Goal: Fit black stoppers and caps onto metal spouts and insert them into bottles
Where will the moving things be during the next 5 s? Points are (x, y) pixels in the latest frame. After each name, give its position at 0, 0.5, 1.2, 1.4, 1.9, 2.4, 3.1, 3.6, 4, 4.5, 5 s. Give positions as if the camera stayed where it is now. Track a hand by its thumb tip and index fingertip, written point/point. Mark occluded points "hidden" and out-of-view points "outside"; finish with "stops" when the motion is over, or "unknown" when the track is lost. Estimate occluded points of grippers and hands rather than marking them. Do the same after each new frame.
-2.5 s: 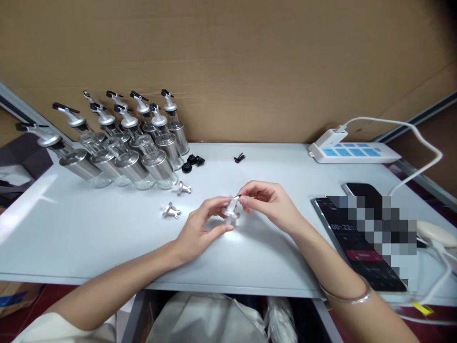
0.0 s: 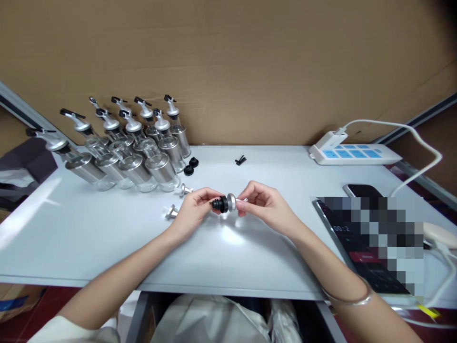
metal pour spout: (233, 202) (230, 204) (231, 204) (234, 206) (238, 195) (239, 194) (234, 201) (233, 205) (232, 207) (232, 209) (236, 200)
black ribbed stopper: (221, 204) (218, 206) (220, 205) (223, 208) (226, 197) (222, 193) (224, 201) (224, 204) (224, 207) (224, 210) (228, 202)
left hand: (220, 204)/(222, 200) (219, 206)/(220, 202) (206, 204)/(216, 202) (210, 203)/(217, 206) (222, 204)/(226, 194) (221, 198)/(220, 189) (224, 207)/(223, 197) (224, 208)/(225, 200) (226, 211)/(228, 205) (227, 212)/(230, 208) (225, 207)/(227, 197)
right hand: (234, 204)/(244, 203) (232, 209)/(243, 207) (234, 206)/(244, 206) (236, 205)/(245, 206) (239, 197)/(250, 198) (240, 195)/(241, 193) (235, 204)/(237, 203) (235, 207)/(239, 206) (233, 209)/(239, 209) (232, 211)/(238, 212) (235, 197)/(237, 201)

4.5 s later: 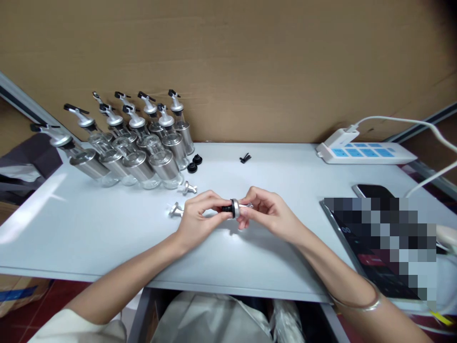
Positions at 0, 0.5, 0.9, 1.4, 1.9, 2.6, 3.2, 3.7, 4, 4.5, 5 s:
metal pour spout: (237, 208) (241, 199) (242, 198) (230, 198) (232, 200) (232, 202) (234, 198) (235, 198) (233, 197) stops
black ribbed stopper: (229, 209) (234, 201) (236, 203) (229, 205) (231, 208) (232, 211) (235, 209) (234, 209) (232, 206) stops
left hand: (232, 211)/(235, 207) (230, 206)/(232, 195) (234, 207)/(234, 197) (233, 209)/(231, 198) (235, 213)/(232, 202) (233, 216)/(235, 205) (230, 213)/(233, 194) (236, 218)/(235, 199) (234, 215)/(234, 197) (231, 211)/(236, 197) (231, 212)/(238, 200)
right hand: (238, 210)/(244, 211) (241, 196)/(242, 199) (236, 195)/(232, 202) (231, 209)/(233, 206) (233, 214)/(238, 208) (237, 218)/(239, 210) (238, 215)/(240, 206) (239, 214)/(240, 207) (238, 213)/(236, 205) (254, 171)/(246, 165) (255, 164)/(247, 161)

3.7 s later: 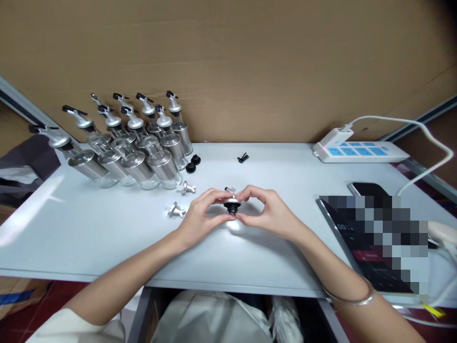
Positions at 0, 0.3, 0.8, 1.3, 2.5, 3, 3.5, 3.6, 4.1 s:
black lever cap: (243, 156) (243, 156) (243, 156) (243, 156) (243, 193) (236, 188) (236, 188) (236, 188) (228, 178)
left hand: (234, 216)/(233, 198) (232, 213)/(231, 196) (229, 210)/(234, 196) (229, 211)/(235, 198) (231, 213)/(235, 200) (233, 220)/(230, 185) (233, 220)/(235, 186) (234, 219)/(234, 185) (230, 208)/(224, 175)
right hand: (236, 213)/(238, 206) (236, 212)/(234, 204) (251, 171)/(243, 165) (253, 164)/(244, 161) (244, 196)/(238, 198) (237, 189)/(240, 189) (239, 189)/(240, 190) (240, 187)/(239, 189) (232, 205)/(228, 179)

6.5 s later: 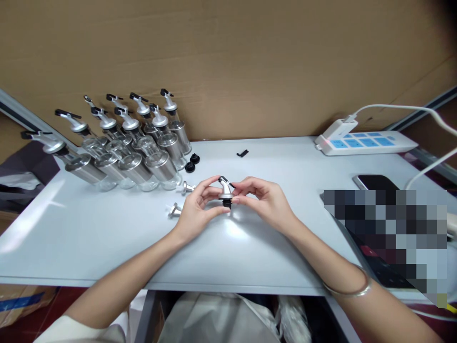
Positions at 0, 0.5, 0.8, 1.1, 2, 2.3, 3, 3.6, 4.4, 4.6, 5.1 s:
metal pour spout: (226, 191) (231, 195) (236, 202) (235, 194) (252, 179) (253, 180) (268, 174) (252, 191) (252, 199) (249, 200) (247, 203)
black ribbed stopper: (227, 202) (231, 207) (230, 213) (230, 204) (244, 187) (245, 189) (259, 183) (243, 205) (249, 216) (247, 215) hidden
black lever cap: (225, 180) (231, 183) (238, 191) (239, 183) (262, 168) (263, 168) (287, 165) (273, 176) hidden hidden hidden
glass bottle with steel sleeve: (161, 168) (161, 168) (161, 168) (161, 168) (149, 168) (212, 197) (237, 215) (236, 219) (238, 232) (238, 233) (235, 234)
left hand: (230, 211)/(220, 178) (233, 213)/(226, 181) (231, 212)/(236, 188) (221, 212)/(213, 175) (162, 173)/(125, 152) (214, 208)/(198, 178) (237, 226)/(234, 189) (241, 233)/(242, 195) (250, 183)/(258, 230) (247, 187)/(257, 230) (246, 201)/(247, 225)
right hand: (231, 199)/(233, 195) (230, 201)/(242, 190) (227, 213)/(236, 200) (229, 204)/(232, 192) (245, 185)/(253, 177) (246, 184)/(254, 177) (268, 178)/(285, 157) (250, 200)/(251, 183) (254, 205)/(263, 212) (248, 203)/(256, 206) (247, 219)/(250, 228)

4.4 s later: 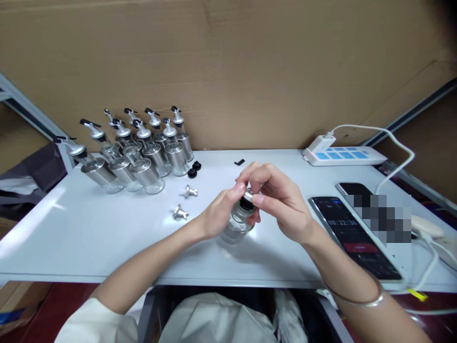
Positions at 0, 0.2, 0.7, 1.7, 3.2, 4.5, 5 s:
metal pour spout: (248, 194) (247, 196) (245, 199) (242, 204) (227, 132) (156, 147) (156, 147)
black ribbed stopper: (246, 204) (245, 204) hidden hidden (219, 146) hidden hidden
black lever cap: hidden hidden hidden (244, 192) (237, 111) (151, 138) (151, 138)
glass bottle with steel sleeve: (238, 222) (238, 222) (235, 223) (236, 223) (203, 169) (168, 173) (168, 173)
metal pour spout: (180, 212) (180, 212) (180, 212) (180, 212) (190, 210) (193, 203) (195, 207)
black ribbed stopper: (196, 166) (196, 166) (196, 166) (196, 166) (196, 166) (192, 163) (204, 172)
left hand: (247, 180)/(254, 220) (245, 184)/(253, 220) (244, 195)/(245, 216) (240, 193)/(247, 221) (193, 193)/(197, 188) (200, 201)/(205, 197) (202, 207)/(202, 206)
right hand: (250, 196)/(257, 201) (246, 196)/(251, 197) (245, 207)/(247, 212) (248, 198)/(233, 198) (202, 161)/(208, 149) (191, 173)/(186, 159) (194, 176)/(192, 173)

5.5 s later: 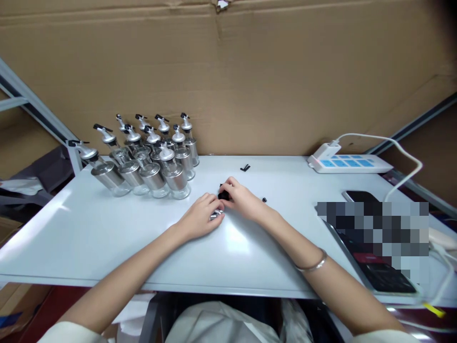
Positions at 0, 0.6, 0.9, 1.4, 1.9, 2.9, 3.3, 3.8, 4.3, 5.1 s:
metal pour spout: hidden (225, 216) (223, 213) (229, 212) (250, 222) (254, 223) stops
left hand: (221, 215)/(221, 215) (225, 234)/(233, 210) (217, 227)/(229, 200) (224, 223)/(231, 202) (261, 242)/(267, 226) (260, 242)/(266, 229) (259, 237)/(266, 224) (258, 237)/(265, 225) (257, 238)/(263, 228) (259, 240)/(263, 231)
right hand: (222, 200)/(219, 195) (233, 200)/(224, 192) (227, 219)/(230, 214) (233, 212)/(229, 211) (251, 216)/(250, 216) (269, 201)/(262, 203) (258, 200)/(255, 201) (259, 215)/(263, 209) (258, 215)/(261, 211) (264, 204)/(254, 210)

